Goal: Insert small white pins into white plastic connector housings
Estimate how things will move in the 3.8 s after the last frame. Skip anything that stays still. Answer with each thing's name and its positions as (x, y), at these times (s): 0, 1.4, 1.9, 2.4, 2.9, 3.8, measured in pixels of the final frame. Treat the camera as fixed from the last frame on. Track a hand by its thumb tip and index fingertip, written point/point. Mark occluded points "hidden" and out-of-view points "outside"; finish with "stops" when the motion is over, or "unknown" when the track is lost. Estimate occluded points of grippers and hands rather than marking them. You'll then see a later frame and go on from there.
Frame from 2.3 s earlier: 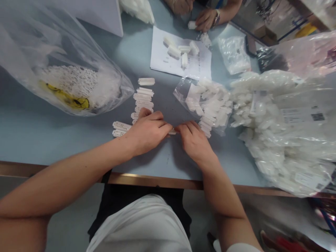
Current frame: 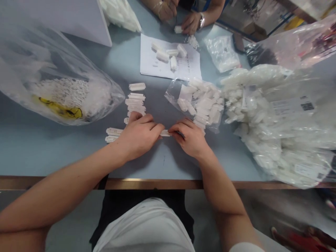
white plastic connector housing: (164, 133) (164, 130) (156, 112) (157, 116) (166, 130) (166, 134)
left hand: (161, 134)/(159, 131) (158, 130)/(155, 129) (150, 116)/(149, 110) (152, 120)/(152, 114) (161, 133)/(162, 129) (161, 135)/(162, 132)
right hand: (173, 131)/(169, 134) (171, 134)/(166, 134) (148, 138)/(149, 139) (158, 135)/(155, 137) (178, 130)/(174, 130) (177, 134)/(174, 135)

